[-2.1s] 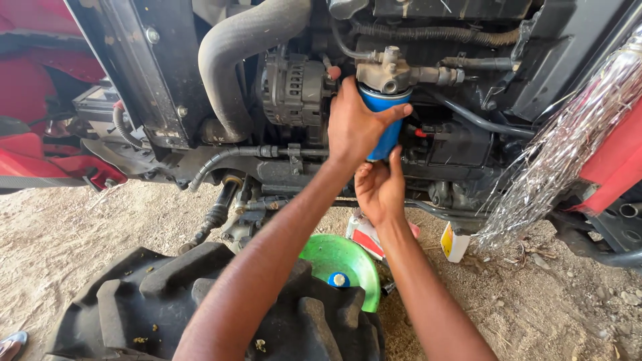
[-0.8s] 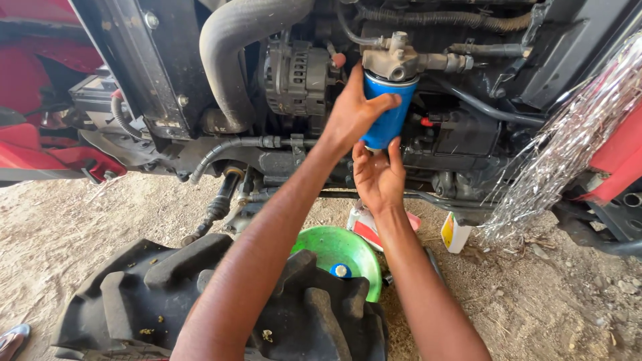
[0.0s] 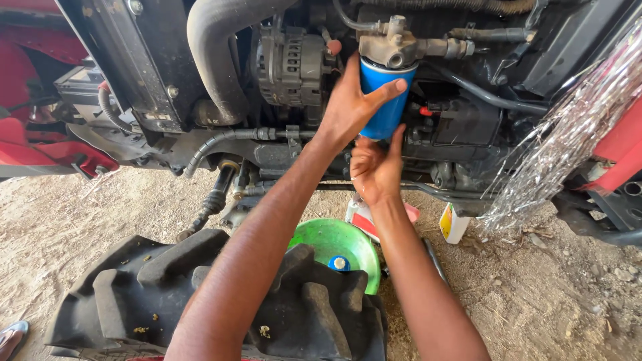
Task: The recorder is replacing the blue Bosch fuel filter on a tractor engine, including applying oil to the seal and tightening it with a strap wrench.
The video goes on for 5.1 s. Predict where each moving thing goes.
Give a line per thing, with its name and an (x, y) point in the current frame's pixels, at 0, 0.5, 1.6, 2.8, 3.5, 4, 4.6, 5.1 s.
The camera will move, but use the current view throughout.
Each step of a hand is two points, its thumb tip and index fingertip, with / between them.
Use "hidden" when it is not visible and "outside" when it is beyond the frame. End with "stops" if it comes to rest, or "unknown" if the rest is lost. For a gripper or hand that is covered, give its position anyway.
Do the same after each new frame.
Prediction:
blue Bosch filter canister: (385, 99) (386, 97) (388, 95) (409, 72) (419, 27) (412, 10) (419, 4) (417, 21)
left hand: (403, 86)/(371, 48) (407, 94)/(364, 50) (403, 72)/(365, 26) (439, 45)/(385, 25) (457, 26)/(381, 11) (448, 21)/outside outside (453, 22)/(399, 3)
right hand: (406, 124)/(370, 128) (408, 126)/(367, 124) (411, 118)/(367, 123) (418, 112)/(387, 111) (434, 54)/(395, 60) (445, 29)/(397, 45) (456, 38)/(403, 49) (456, 61)/(403, 63)

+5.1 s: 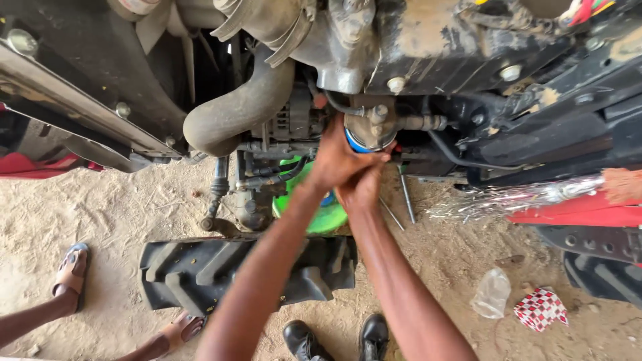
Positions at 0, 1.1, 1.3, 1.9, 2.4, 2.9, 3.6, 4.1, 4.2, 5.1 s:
blue Bosch filter canister: (365, 142) (368, 118) stops
left hand: (385, 158)/(355, 111) (438, 127)/(460, 98) (436, 116)/(451, 82) (447, 126)/(461, 97) (425, 125)/(450, 95) (431, 129)/(443, 96) (434, 126)/(440, 100) (432, 121)/(435, 103) (428, 120)/(437, 101) (429, 123)/(429, 103)
right hand: (392, 150)/(359, 129) (456, 99)/(447, 105) (456, 99)/(449, 104) (443, 112)/(445, 128) (462, 121)/(451, 130) (460, 106)/(448, 114) (448, 123)/(444, 143) (452, 121)/(446, 122) (451, 122)/(446, 121) (446, 124)/(439, 129)

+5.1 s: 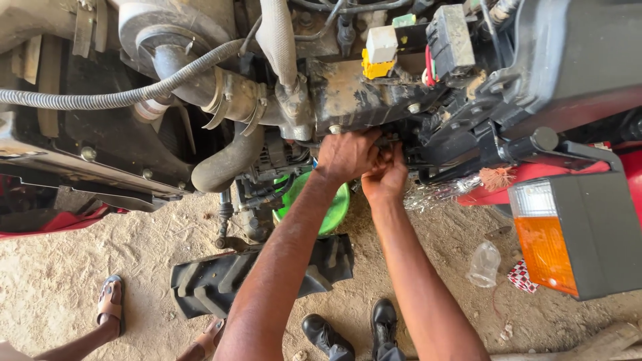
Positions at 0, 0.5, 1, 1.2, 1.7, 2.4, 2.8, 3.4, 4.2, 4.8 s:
blue Bosch filter canister: (315, 162) (315, 162) (315, 162) (315, 162) (315, 162) (315, 162) (315, 162) (315, 162) (315, 162) (333, 176)
left hand: (378, 149)/(377, 132) (376, 141)/(377, 130) (375, 142)/(375, 129) (377, 143)/(372, 131) (374, 146)/(373, 130) (374, 145)/(369, 139) (374, 150)/(373, 135) (372, 151)/(371, 136) (353, 200)/(342, 174) (360, 184)/(325, 150)
right hand: (399, 144)/(391, 150) (403, 137)/(392, 147) (402, 133)/(392, 146) (398, 129)/(390, 135) (401, 141)/(392, 149) (403, 140)/(394, 137) (403, 143)/(403, 163) (396, 144)/(400, 166) (366, 187)/(359, 184) (356, 181)/(341, 168)

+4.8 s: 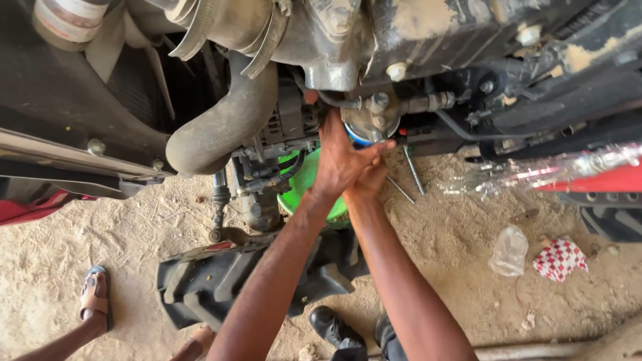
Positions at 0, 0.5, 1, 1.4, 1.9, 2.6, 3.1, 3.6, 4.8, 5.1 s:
blue Bosch filter canister: (365, 134) (352, 124) (357, 126) (355, 129) (344, 126) (351, 137) stops
dark grey cloth rag: hidden hidden hidden hidden hidden (545, 101) (545, 101) outside outside outside
left hand: (392, 146)/(345, 99) (381, 129)/(335, 92) (382, 138)/(347, 88) (374, 148)/(347, 92) (361, 140)/(330, 99) (413, 210)/(421, 209) (578, 187)/(585, 184) outside/(634, 159) outside outside
right hand: (377, 142)/(359, 126) (353, 118)/(330, 107) (367, 124)/(329, 108) (373, 144)/(328, 99) (359, 131)/(327, 125) (458, 213)/(458, 212) (603, 129)/(598, 123) outside outside outside

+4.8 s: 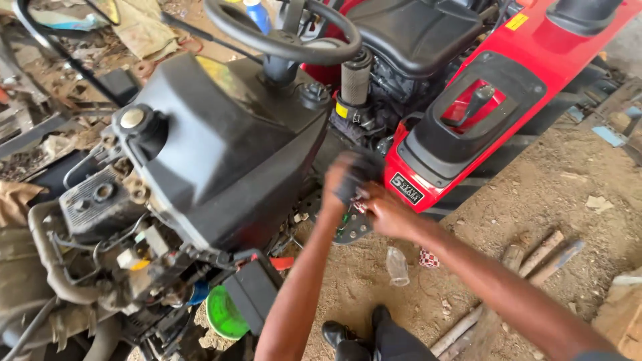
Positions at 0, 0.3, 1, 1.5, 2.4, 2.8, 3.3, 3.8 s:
dark grey cloth rag: (356, 176) (393, 144) (337, 64) (341, 67) (331, 81) (328, 65) (328, 60) (339, 29)
left hand: (363, 171)/(367, 163) (379, 124)/(386, 110) (335, 59)/(340, 55) (335, 100)/(333, 106) (340, 119)/(332, 116) (353, 137)/(345, 138) (343, 128)/(337, 128) (319, 75)/(315, 84)
right hand: (385, 176)/(369, 166) (379, 143)/(373, 130) (344, 38)/(335, 34) (328, 60)/(334, 63) (323, 70)/(318, 73) (321, 51)/(321, 52) (327, 44)/(330, 42) (328, 18)/(322, 20)

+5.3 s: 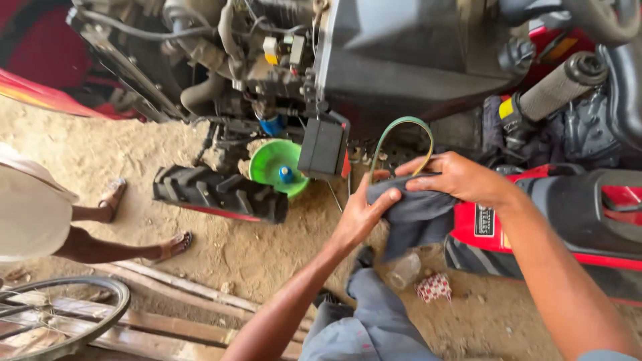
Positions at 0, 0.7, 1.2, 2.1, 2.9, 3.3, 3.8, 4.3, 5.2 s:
yellow-handled strap wrench: (393, 160) (296, 248) (264, 169) (266, 161) (261, 146) (261, 147) (266, 139) (266, 132) (258, 130)
left hand: (398, 192)/(387, 176) (317, 212)/(316, 225) (258, 139)/(263, 140) (266, 122)/(274, 124) (251, 110)/(266, 114) (257, 140)/(260, 138) (252, 144)/(254, 137) (246, 151)/(246, 148) (261, 105)/(279, 106)
right hand: (414, 184)/(402, 173) (365, 217)/(358, 221) (263, 165)/(262, 173) (263, 157)/(261, 160) (260, 143)/(262, 142) (264, 154)/(268, 149) (266, 153)/(263, 152) (266, 142)/(262, 140) (246, 126)/(247, 128)

